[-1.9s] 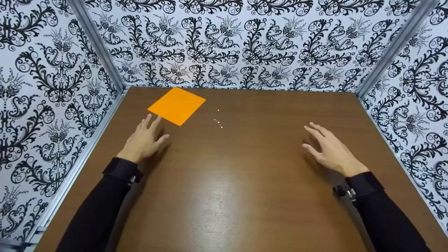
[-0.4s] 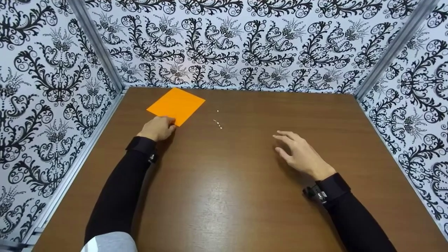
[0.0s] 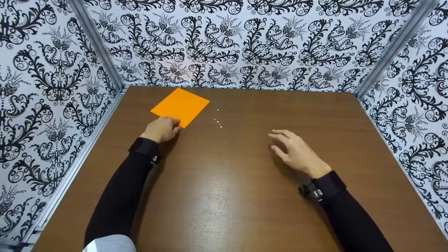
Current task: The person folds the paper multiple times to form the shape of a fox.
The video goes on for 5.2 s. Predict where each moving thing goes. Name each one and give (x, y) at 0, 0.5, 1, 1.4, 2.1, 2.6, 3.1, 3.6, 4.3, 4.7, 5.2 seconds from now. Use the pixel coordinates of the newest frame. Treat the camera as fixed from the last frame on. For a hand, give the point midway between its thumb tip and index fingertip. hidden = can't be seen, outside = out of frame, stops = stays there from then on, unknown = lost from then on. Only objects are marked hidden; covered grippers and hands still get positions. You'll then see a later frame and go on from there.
orange square origami paper: (180, 107) (190, 112) (205, 117) (217, 120) (230, 127) (238, 131) (244, 136) (244, 136) (244, 136) (244, 138) (244, 141)
left hand: (181, 129) (192, 133) (207, 138) (217, 142) (231, 149) (241, 154) (246, 160) (245, 159) (235, 149) (233, 153) (233, 159)
right hand: (272, 143) (266, 141) (262, 142) (260, 142) (256, 145) (253, 148) (254, 154) (254, 154) (254, 155) (254, 158) (255, 160)

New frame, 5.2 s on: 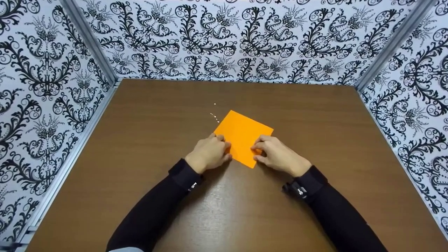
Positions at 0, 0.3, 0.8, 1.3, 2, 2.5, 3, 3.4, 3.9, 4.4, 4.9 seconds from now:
left hand: (231, 156) (231, 157) (231, 157) (232, 145) (230, 126) (232, 124) (233, 121) stops

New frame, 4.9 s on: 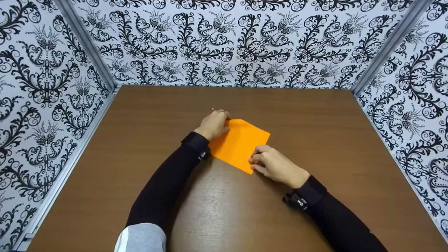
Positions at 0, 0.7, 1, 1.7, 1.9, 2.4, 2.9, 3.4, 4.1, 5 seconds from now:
orange square origami paper: (239, 143) (238, 143) (238, 142) (239, 143) (239, 144) (241, 147) (244, 149) (246, 149) stops
left hand: (232, 125) (231, 123) (229, 118) (232, 122) (233, 125) (239, 134) (241, 146) (242, 155) (240, 162) (241, 166)

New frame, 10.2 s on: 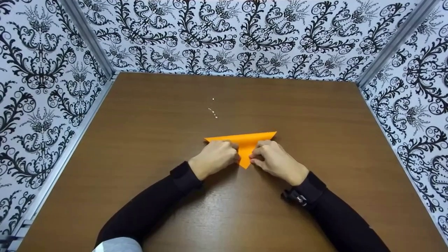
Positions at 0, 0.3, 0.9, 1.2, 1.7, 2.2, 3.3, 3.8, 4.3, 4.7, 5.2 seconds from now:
right hand: (252, 162) (252, 161) (251, 159) (252, 154) (245, 149) (243, 142) (242, 135) (249, 134) (261, 134) (271, 133) (278, 132)

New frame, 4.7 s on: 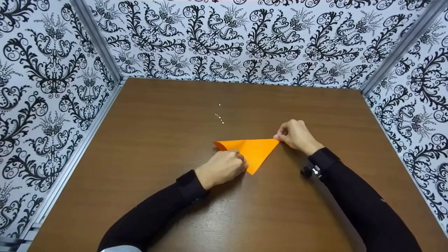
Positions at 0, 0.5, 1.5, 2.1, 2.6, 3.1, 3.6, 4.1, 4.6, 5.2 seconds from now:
left hand: (244, 169) (244, 169) (244, 170) (246, 171) (246, 158) (245, 149) (245, 146) (245, 146) (243, 147) (234, 148)
right hand: (277, 139) (284, 138) (260, 154) (258, 158) stops

